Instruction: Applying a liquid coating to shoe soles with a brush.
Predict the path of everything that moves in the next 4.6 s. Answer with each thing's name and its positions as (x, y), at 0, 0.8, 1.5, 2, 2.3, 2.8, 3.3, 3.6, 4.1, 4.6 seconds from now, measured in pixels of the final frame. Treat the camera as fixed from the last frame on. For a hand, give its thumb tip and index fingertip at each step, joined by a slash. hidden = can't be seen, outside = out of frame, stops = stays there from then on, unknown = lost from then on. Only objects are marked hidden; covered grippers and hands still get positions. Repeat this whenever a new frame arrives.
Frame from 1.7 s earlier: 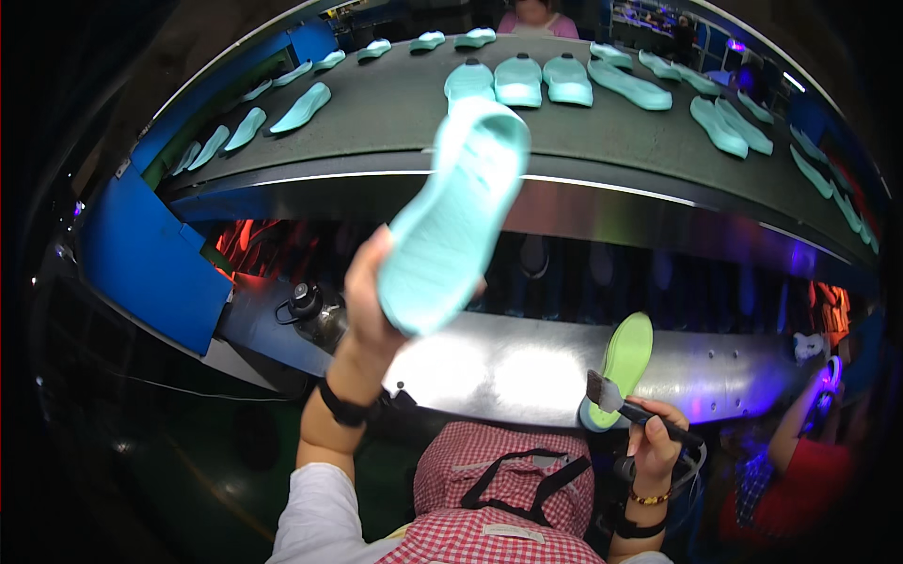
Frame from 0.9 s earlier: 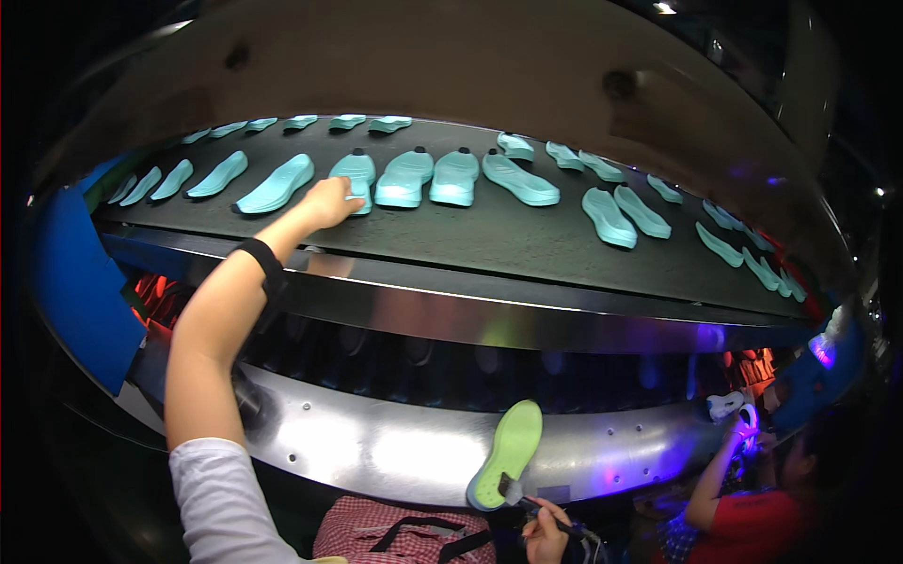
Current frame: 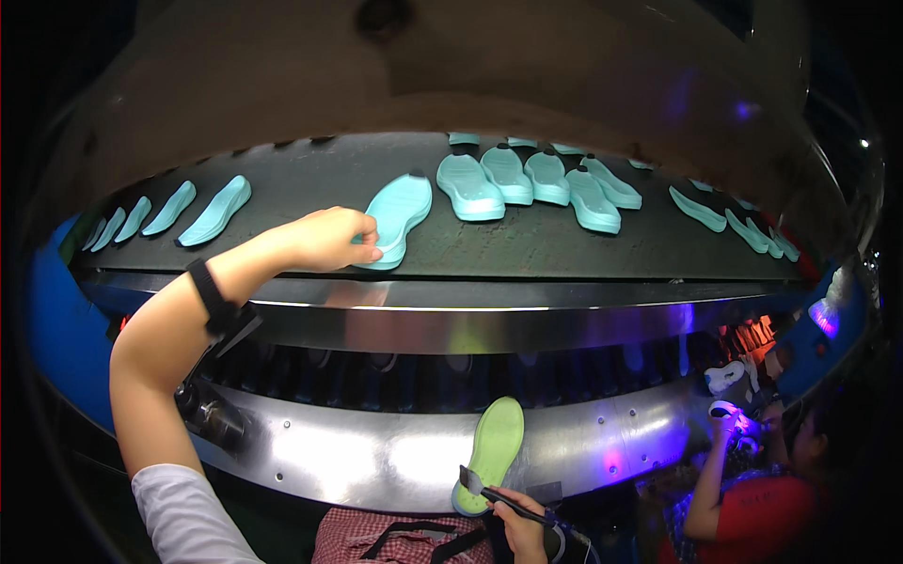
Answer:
black-handled brush with feed tube: (505, 501) (487, 480) (418, 528) (427, 531) (437, 537) (441, 548) (444, 550) (451, 561) (463, 553) (453, 563)
turquoise shoe sole: (394, 220) (384, 502) (350, 474) (368, 500) (332, 489) (307, 477) (400, 470) (423, 497) (403, 511) (350, 494)
left hand: (377, 258)/(360, 254) (369, 476)/(416, 485) (325, 442)/(379, 444) (342, 451)/(400, 457) (296, 449)/(365, 446) (270, 445)/(341, 435) (361, 476)/(401, 464) (383, 488)/(420, 492) (370, 498)/(407, 496) (315, 446)/(372, 453)
right hand: (497, 504)/(500, 492) (491, 483)/(489, 468) (403, 529)/(395, 518) (406, 537)/(398, 523) (413, 544)/(404, 531) (429, 559)/(418, 547) (432, 563)/(419, 549) outside (462, 561)/(443, 555) outside/(441, 561)

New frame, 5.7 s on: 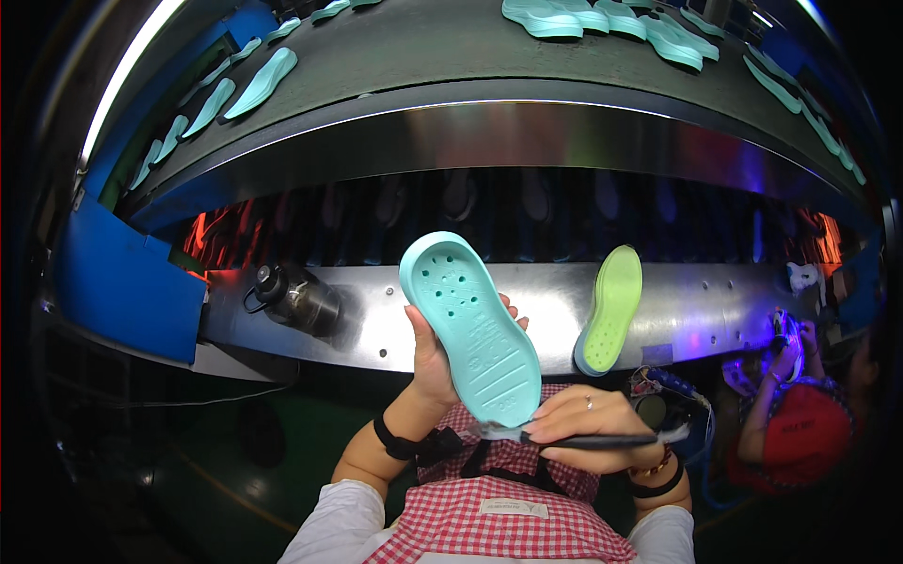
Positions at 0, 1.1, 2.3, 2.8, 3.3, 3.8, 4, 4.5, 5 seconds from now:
black-handled brush with feed tube: (571, 439) (574, 402) (608, 387) (571, 363) (570, 337) (587, 326) (598, 298) (621, 342) (659, 351)
turquoise shoe sole: (471, 330) (514, 274) (535, 352) (548, 331) (545, 322) (526, 314) (521, 313) (499, 246) (302, 61)
left hand: (393, 310)/(486, 284) (445, 309)/(505, 279) (500, 336)/(527, 335) (513, 326)/(536, 321) (517, 334)/(529, 317) (496, 316)/(517, 304) (490, 313)/(515, 306) (444, 273)/(470, 243) (431, 50)/(402, 43)
right hand: (551, 454)/(541, 437) (553, 413)/(551, 397) (600, 402)/(584, 389) (553, 360)/(540, 357) (549, 332)/(540, 339) (584, 311)/(572, 309) (598, 290)/(587, 286) (634, 357)/(622, 335) (670, 359)/(666, 344)

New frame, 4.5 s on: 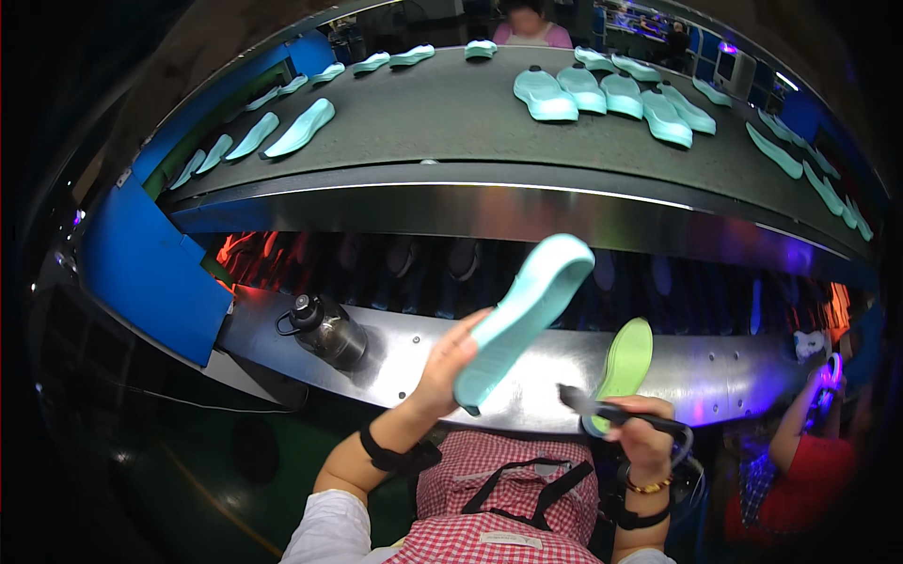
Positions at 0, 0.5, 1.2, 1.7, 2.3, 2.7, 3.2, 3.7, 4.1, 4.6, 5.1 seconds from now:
black-handled brush with feed tube: (621, 413) (657, 420) (652, 437) (653, 390) (572, 377) (590, 418) (592, 438) (602, 441) (608, 461) stops
turquoise shoe sole: (523, 321) (356, 114) stops
turquoise shoe sole: (543, 94) (543, 94) (540, 102) (505, 224) (555, 397) (542, 395) (561, 399) (530, 367) (526, 360) (542, 366) (573, 349)
left hand: (473, 342)/(498, 316) (481, 129)/(453, 113) (539, 149)/(524, 132) (466, 298)/(492, 267) (504, 366)/(557, 366) (488, 356)/(542, 361) (499, 357)/(567, 364) (453, 351)/(543, 335) (437, 347)/(530, 325) (446, 343)/(535, 327) (506, 370)/(558, 361)
right hand: (631, 426)/(622, 406) (666, 427)/(664, 414) (648, 441)/(655, 428) (655, 396)/(658, 381) (561, 382)/(562, 365) (573, 426)/(568, 409) (575, 449)/(569, 431) (589, 451)/(587, 436) (594, 470)/(591, 454) (585, 467)/(581, 450) (590, 473)/(583, 453)

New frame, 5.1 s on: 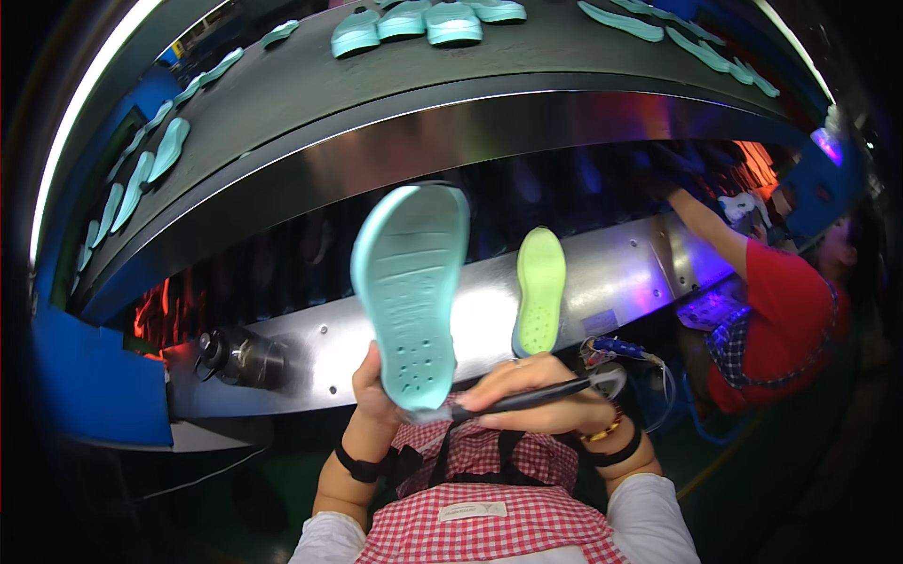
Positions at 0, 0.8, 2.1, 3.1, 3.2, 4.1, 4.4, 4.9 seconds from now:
black-handled brush with feed tube: (501, 403) (529, 413) (518, 415) (504, 393) (503, 373) (514, 399) (537, 401) (535, 313)
turquoise shoe sole: (411, 296) (481, 365) (410, 344) (409, 284) (406, 277) (483, 332) (482, 360) (472, 319)
left hand: (363, 339)/(419, 311) (441, 364)/(473, 357) (347, 328)/(418, 302) (371, 323)/(421, 288) (366, 320)/(418, 282) (434, 326)/(474, 322) (451, 349)/(473, 357) (432, 325)/(469, 320)
right hand: (490, 423)/(470, 405) (538, 425)/(511, 422) (494, 421)/(484, 406) (489, 406)/(479, 389) (492, 388)/(483, 368) (513, 414)/(496, 404) (534, 403)/(510, 407) (531, 320)/(520, 310)

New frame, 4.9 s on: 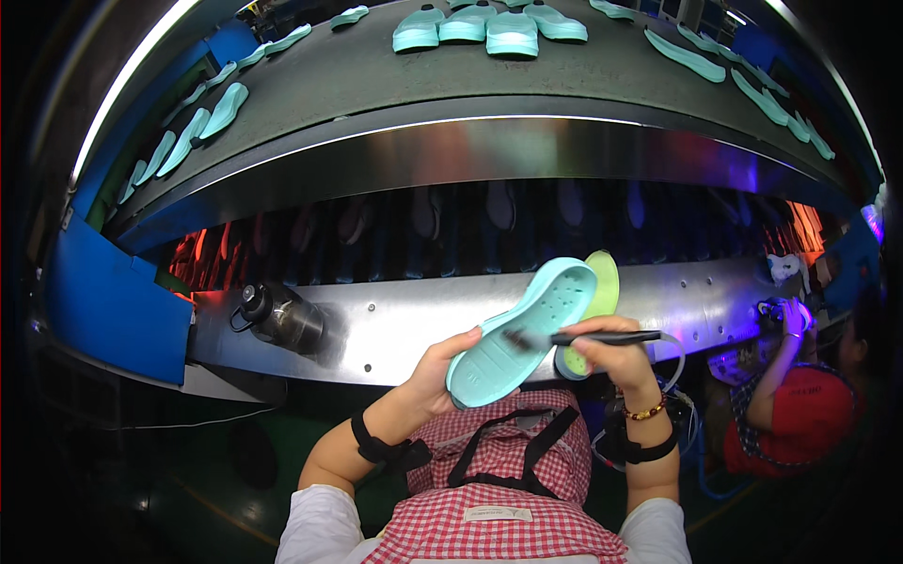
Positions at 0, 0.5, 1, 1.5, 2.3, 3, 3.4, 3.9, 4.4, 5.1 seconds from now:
black-handled brush with feed tube: (581, 338) (625, 365) (633, 368) (619, 354) (621, 356) (605, 331) (557, 339) (534, 319) (565, 341) (565, 396)
turquoise shoe sole: (521, 333) (450, 212) (281, 82) stops
turquoise shoe sole: (418, 30) (418, 30) (418, 30) hidden hidden (408, 156) (495, 342) (517, 342) (508, 355) (459, 329)
left hand: (481, 332)/(515, 331) (376, 229)/(441, 219) (355, 53)/(337, 69) (483, 77)/(477, 44) (320, 194)/(311, 165) (392, 237)/(402, 202) (445, 321)/(509, 318) (465, 323)/(518, 309) (452, 321)/(515, 313) (385, 331)/(470, 292)
right hand: (576, 344)/(567, 333) (631, 377)/(626, 358) (632, 367)/(631, 359) (621, 354)/(617, 351) (622, 357)/(620, 353) (598, 342)/(603, 320) (557, 347)/(555, 330) (517, 325)/(516, 312) (552, 353)/(547, 334) (544, 408)/(537, 395)

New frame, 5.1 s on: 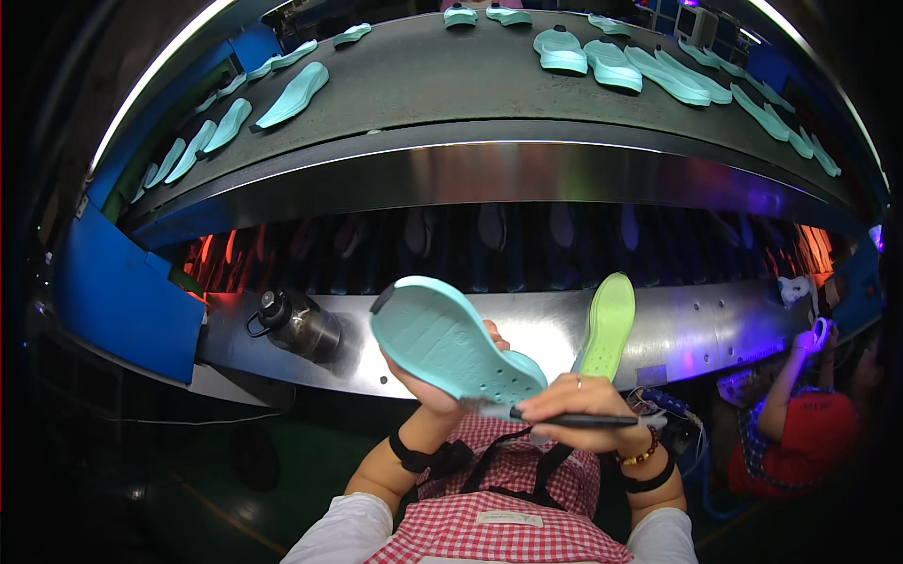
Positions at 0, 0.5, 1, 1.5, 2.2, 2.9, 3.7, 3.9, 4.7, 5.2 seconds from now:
black-handled brush with feed tube: (562, 417) (571, 390) (566, 402) (597, 429) (603, 402) (553, 431) (613, 421) (595, 432) (602, 408) (609, 435)
turquoise shoe sole: (454, 345) (437, 331) (512, 310) (566, 364) (536, 381) (493, 368) (483, 345) (481, 345) (542, 300) (564, 312)
left hand: (380, 344)/(467, 309) (348, 347)/(437, 288) (449, 339)/(506, 318) (515, 364)/(549, 355) (486, 370)/(521, 364) (432, 335)/(505, 329) (394, 337)/(489, 300) (400, 334)/(491, 299) (481, 346)/(535, 312) (493, 334)/(546, 318)
right hand: (540, 430)/(532, 416) (556, 404)/(553, 384) (551, 412)/(546, 396) (583, 454)/(571, 445) (599, 427)/(588, 417) (540, 432)/(540, 422) (598, 440)/(592, 424) (574, 446)/(567, 431) (597, 424)/(591, 407) (596, 455)/(584, 441)

